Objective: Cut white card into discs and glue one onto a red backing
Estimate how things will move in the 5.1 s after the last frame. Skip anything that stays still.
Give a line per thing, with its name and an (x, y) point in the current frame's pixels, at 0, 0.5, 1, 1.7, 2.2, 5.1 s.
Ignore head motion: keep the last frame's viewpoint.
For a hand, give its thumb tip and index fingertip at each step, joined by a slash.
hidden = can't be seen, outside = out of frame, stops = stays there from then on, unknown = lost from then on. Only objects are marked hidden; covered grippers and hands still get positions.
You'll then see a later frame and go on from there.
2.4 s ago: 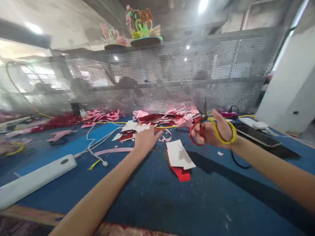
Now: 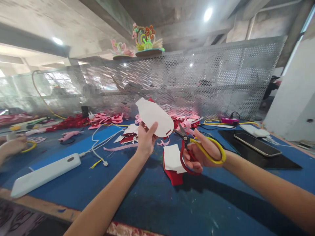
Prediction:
scissors with red and yellow handles: (193, 144) (201, 141) (201, 143) (201, 144) (201, 146) (203, 131)
rounded white card with slot and red backing: (155, 118) (173, 131) (172, 130) (176, 139) (177, 140) (170, 161)
left hand: (159, 123)/(151, 117) (177, 141)/(171, 129) (176, 138)/(173, 129) (182, 143)/(181, 138) (184, 144)/(182, 137) (149, 114)/(150, 114)
right hand: (193, 128)/(190, 159) (201, 124)/(197, 159) (191, 132)/(201, 151) (199, 128)/(189, 157) (196, 131)/(191, 159) (201, 120)/(197, 142)

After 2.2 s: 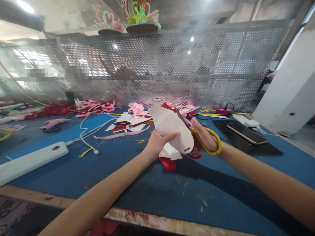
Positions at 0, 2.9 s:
scissors with red and yellow handles: (196, 134) (199, 119)
rounded white card with slot and red backing: (171, 128) (163, 149)
left hand: (178, 133)/(176, 126) (141, 102)/(142, 102)
right hand: (192, 118)/(185, 147) (197, 107)/(191, 130)

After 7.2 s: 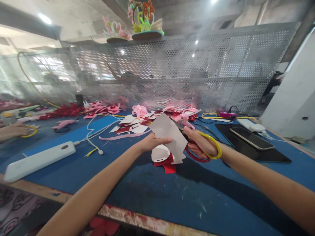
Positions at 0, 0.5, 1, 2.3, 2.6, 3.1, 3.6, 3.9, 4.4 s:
scissors with red and yellow handles: (197, 139) (208, 120) (207, 125) (201, 161) stops
angular white card with red backing: (169, 135) (154, 136) (160, 152) stops
rounded white card with notched end and red backing: hidden hidden hidden (134, 122) (131, 123) (135, 114) (148, 89) (145, 115) (162, 151)
bottle-shaped white card with slot and red backing: hidden hidden hidden (124, 119) (118, 118) (112, 110) (126, 124) (129, 123) (125, 118)
left hand: (171, 140)/(173, 136) (159, 133)/(157, 129) (157, 141)/(161, 141) (120, 126)/(126, 124) (115, 120)/(115, 119) (107, 113)/(108, 110) (126, 128)/(127, 129) (127, 129)/(130, 126) (118, 118)/(124, 115)
right hand: (184, 128)/(197, 146) (201, 107)/(208, 129) (196, 111)/(208, 132) (171, 140)/(179, 139) (136, 125)/(136, 124) (136, 112)/(137, 114) (146, 95)/(149, 95) (145, 107)/(146, 107) (127, 111)/(129, 120)

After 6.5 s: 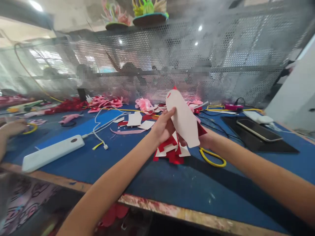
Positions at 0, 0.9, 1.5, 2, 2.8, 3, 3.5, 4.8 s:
scissors with red and yellow handles: (207, 153) (215, 148) (211, 151) (219, 150) (216, 147) (217, 146) (211, 148) (221, 148)
bottle-shaped white card with slot and red backing: (183, 118) (166, 119) (174, 122) (189, 130) (187, 130) (188, 131) (179, 120) (191, 138)
left hand: (175, 110)/(178, 109) (162, 115)/(162, 112) (171, 117)/(169, 115) (189, 129)/(180, 120) (185, 125)/(182, 122) (193, 131)/(194, 130) (180, 120)/(182, 118) (196, 139)/(198, 141)
right hand: (177, 126)/(180, 132) (214, 139)/(211, 158) (212, 139)/(211, 164) (220, 133)/(223, 161) (226, 134)/(214, 160) (229, 130)/(216, 159) (219, 139)/(205, 159) (230, 133)/(216, 164)

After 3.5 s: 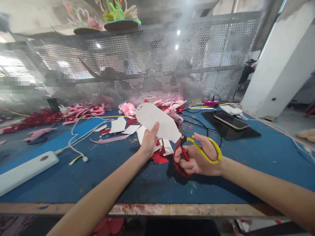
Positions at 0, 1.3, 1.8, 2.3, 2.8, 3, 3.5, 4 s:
scissors with red and yellow handles: (190, 144) (198, 142) (200, 147) (200, 144) (204, 150) (204, 150) (202, 145) (203, 138)
bottle-shaped white card with slot and red backing: (157, 122) (170, 137) (171, 137) (179, 141) (182, 144) (181, 144) (182, 148) (186, 150)
left hand: (158, 122)/(161, 120) (174, 138)/(177, 139) (175, 139)/(177, 141) (179, 138)/(180, 135) (182, 140)/(185, 138) (182, 140)/(186, 138) (183, 145)/(184, 143) (185, 144)/(186, 146)
right hand: (192, 135)/(181, 155) (199, 128)/(189, 158) (193, 135)/(198, 160) (198, 134)/(183, 156) (194, 136)/(193, 164) (193, 136)/(195, 166) (198, 130)/(194, 162) (197, 125)/(202, 151)

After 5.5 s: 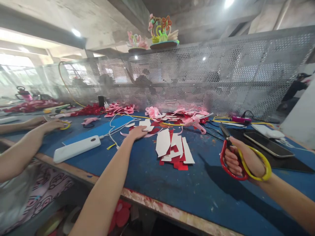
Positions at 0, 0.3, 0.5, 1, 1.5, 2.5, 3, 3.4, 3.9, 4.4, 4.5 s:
scissors with red and yellow handles: (235, 150) (234, 151) (233, 150) (233, 151) (232, 152) (232, 163) (234, 167) (235, 172) (235, 172) hidden hidden
bottle-shaped white card with slot and red backing: (163, 142) (163, 142) (163, 142) (163, 142) (163, 142) (163, 143) (172, 138) (177, 138) (141, 121) (143, 120) (144, 121)
small red and white card with gold print: (147, 129) (142, 122) (140, 121) (142, 117) (142, 125) (142, 125) (142, 125) (142, 125) hidden hidden hidden
stack of white cards on red backing: (185, 154) (185, 154) (185, 154) (185, 154) (185, 154) (185, 154) (178, 149) (179, 143) (147, 128) stops
left hand: (146, 130)/(146, 127) (139, 124)/(139, 123) (135, 120)/(130, 121) (139, 120)/(139, 121) (139, 128)/(142, 127) (169, 141)/(160, 141) (182, 156)/(184, 152) (173, 134)/(171, 132) (142, 121)/(141, 118) (141, 125)/(140, 123) (139, 125)/(138, 125)
right hand: (229, 138)/(238, 160) (228, 139)/(237, 161) (226, 140)/(236, 161) (225, 139)/(236, 161) (223, 140)/(235, 163) (229, 158)/(238, 158) (176, 139)/(179, 141) (173, 131)/(172, 131) (178, 127)/(181, 129) (160, 124)/(160, 124) (149, 120)/(150, 116)

